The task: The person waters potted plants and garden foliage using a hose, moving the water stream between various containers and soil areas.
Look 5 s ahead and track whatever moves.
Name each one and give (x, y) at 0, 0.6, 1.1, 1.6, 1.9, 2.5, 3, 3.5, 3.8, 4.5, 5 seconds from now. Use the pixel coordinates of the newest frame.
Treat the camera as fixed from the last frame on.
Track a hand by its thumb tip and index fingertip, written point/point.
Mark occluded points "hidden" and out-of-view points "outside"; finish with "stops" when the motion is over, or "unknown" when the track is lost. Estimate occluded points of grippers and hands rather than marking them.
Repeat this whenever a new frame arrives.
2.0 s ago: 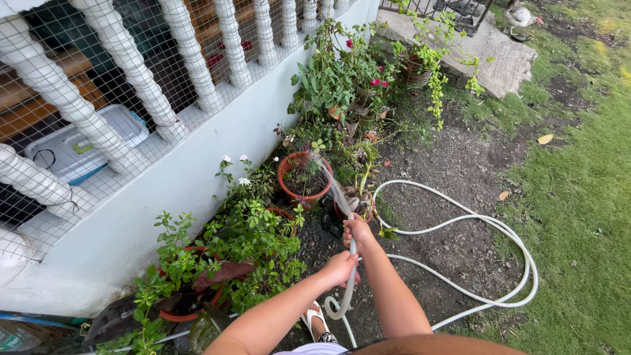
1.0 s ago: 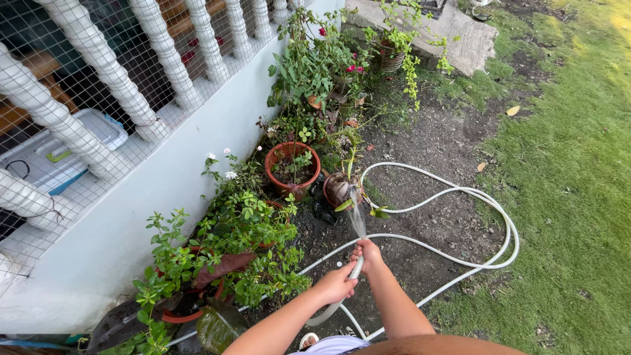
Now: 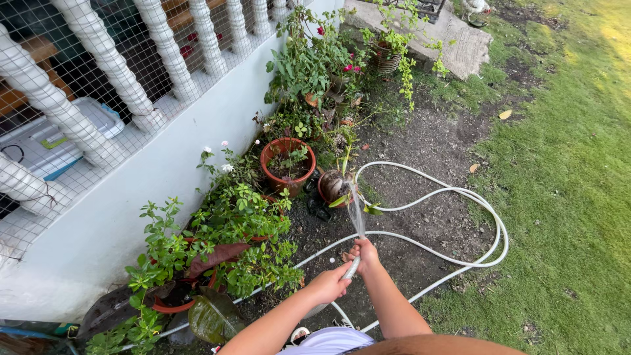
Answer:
white garden hose: (352, 268) (353, 269) (352, 271) (351, 269) (352, 267) (350, 244) (348, 245) (334, 266) (336, 274) (332, 281) (334, 284)
left hand: (348, 282)/(352, 261) (349, 283)/(353, 262) (348, 284)/(353, 264) (347, 282)/(352, 263) (348, 281)/(352, 261) (346, 257)/(351, 237) (345, 258)/(350, 237) (331, 278)/(337, 260) (332, 286)/(337, 267) (328, 294)/(334, 276) (330, 297)/(336, 278)
right hand: (355, 238)/(359, 237) (355, 239)/(357, 242) (354, 240)/(358, 246) (354, 238)/(357, 240) (355, 236)/(359, 240) (355, 212)/(360, 210) (352, 214)/(358, 212) (342, 232)/(342, 237) (342, 243)/(345, 245) (337, 250)/(340, 255) (338, 253)/(342, 258)

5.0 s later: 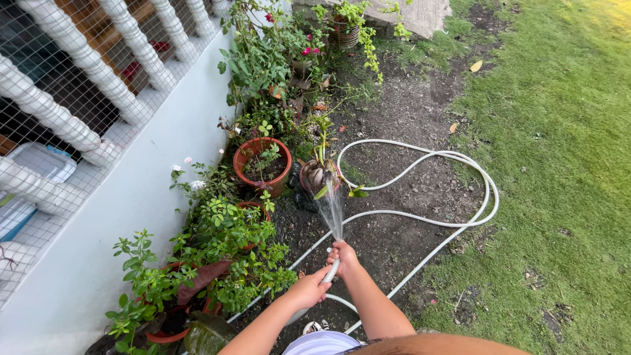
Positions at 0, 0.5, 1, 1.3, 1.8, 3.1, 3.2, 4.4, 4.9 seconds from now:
white garden hose: (332, 271) (332, 273) (333, 271) (334, 269) (334, 267) (325, 227) (332, 228) (359, 238) (360, 241)
left hand: (330, 285)/(333, 265) (329, 287)/(333, 268) (330, 286)/(333, 268) (330, 284)/(333, 265) (330, 281)/(334, 262) (326, 235)/(324, 217) (330, 237)/(328, 221) (359, 249)/(358, 234) (361, 250)/(360, 236)
right hand: (332, 239)/(336, 243) (333, 242)/(336, 245) (333, 241)/(337, 243) (334, 240)/(337, 241) (334, 236)/(338, 240) (323, 199)/(327, 200) (330, 200)/(334, 201) (356, 212)/(360, 212) (358, 215)/(362, 213)

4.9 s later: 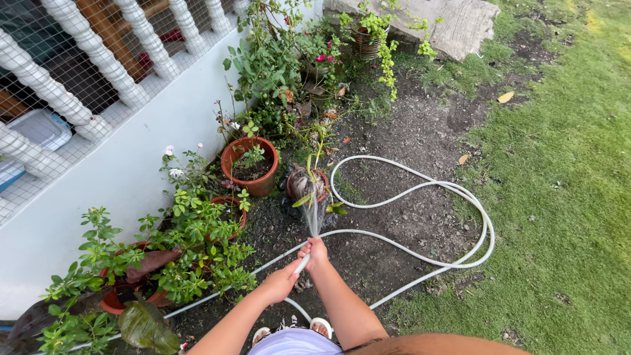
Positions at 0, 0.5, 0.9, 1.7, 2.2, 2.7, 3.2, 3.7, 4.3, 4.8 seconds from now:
white garden hose: (302, 264) (306, 267) (305, 268) (291, 241) (289, 236) (290, 235) (292, 233) (284, 224) (266, 218) (275, 173)
left hand: (296, 275)/(301, 259) (300, 278)/(305, 262) (300, 279)/(305, 261) (288, 254)/(290, 233) (287, 251)/(288, 229) (288, 251)/(290, 229) (289, 248)/(292, 226) (282, 235)/(284, 212) (281, 170)/(282, 167) (277, 127)/(282, 127)
right hand: (308, 236)/(313, 235) (311, 239)/(314, 239) (310, 238)/(313, 238) (291, 209)/(297, 206) (289, 204)/(294, 197) (291, 200)/(295, 192) (295, 197)/(299, 188) (289, 189)/(294, 179) (269, 198)/(263, 194) (274, 188)/(272, 202)

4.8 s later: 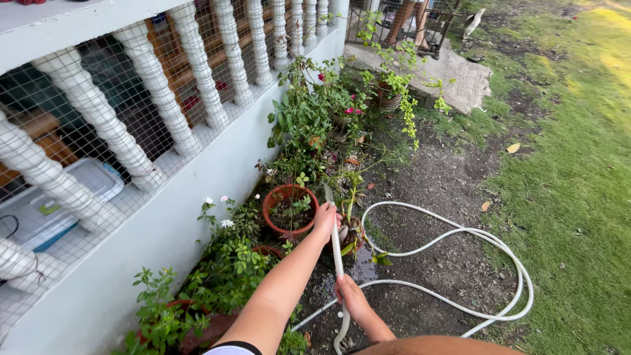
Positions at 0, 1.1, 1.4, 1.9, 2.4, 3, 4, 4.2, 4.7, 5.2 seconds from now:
white garden hose: (337, 254) (320, 257) (319, 257) (309, 260) (311, 258) (309, 259) (326, 240) (345, 228) (386, 222) (402, 218)
left hand: (335, 205)/(337, 203) (309, 216)/(312, 215) (309, 215)/(312, 215) (288, 225)/(291, 225) (290, 223)/(294, 222) (285, 226)/(290, 227) (299, 213)/(302, 214) (314, 202)/(315, 203) (351, 201)/(355, 203) (366, 196)/(368, 198)
right hand: (342, 274)/(338, 288) (326, 279)/(325, 294) (324, 279)/(324, 294) (317, 278)/(320, 294) (317, 275)/(319, 291) (316, 276)/(320, 292) (336, 253)/(338, 269) (359, 238)/(362, 254) (404, 233)/(405, 247) (425, 230)/(425, 245)

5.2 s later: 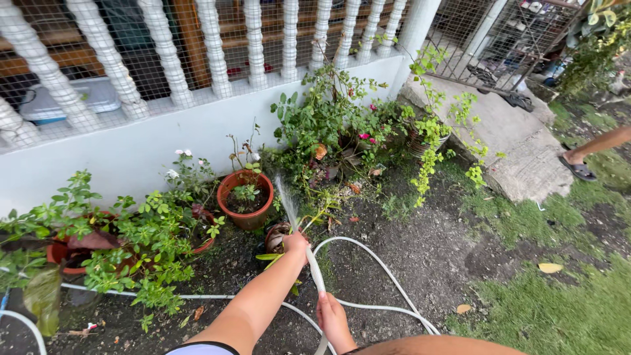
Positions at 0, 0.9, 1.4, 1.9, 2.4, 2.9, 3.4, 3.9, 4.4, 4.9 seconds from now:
white garden hose: (315, 270) (341, 320) (344, 333) (347, 348) (348, 352) (359, 344) (372, 337) (372, 329) (355, 331) (365, 330)
left hand: (297, 232)/(299, 236) (316, 272)/(322, 276) (314, 288)/(317, 291) (315, 303)/(320, 305) (313, 306)/(319, 309) (340, 282)/(341, 284) (368, 270)/(363, 267) (367, 266)/(364, 266) (334, 275)/(335, 279) (350, 266)/(349, 266)
right hand: (324, 293)/(319, 309) (357, 348)/outside outside outside outside outside outside outside stops

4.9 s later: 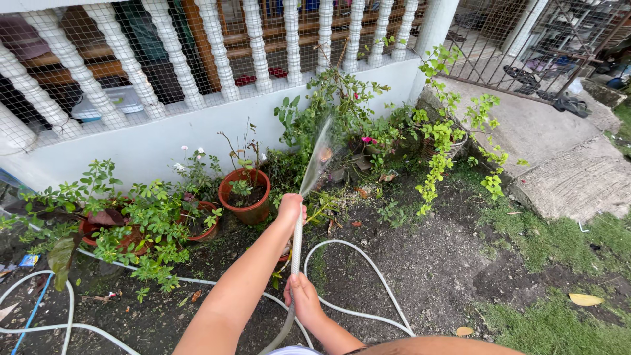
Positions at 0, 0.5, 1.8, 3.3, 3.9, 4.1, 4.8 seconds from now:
left hand: (300, 198)/(302, 199) (307, 192)/(308, 191) (294, 196)/(293, 195) (296, 209)/(298, 215) (315, 203)/(317, 205) (322, 200)/(322, 204) (323, 201)/(323, 204)

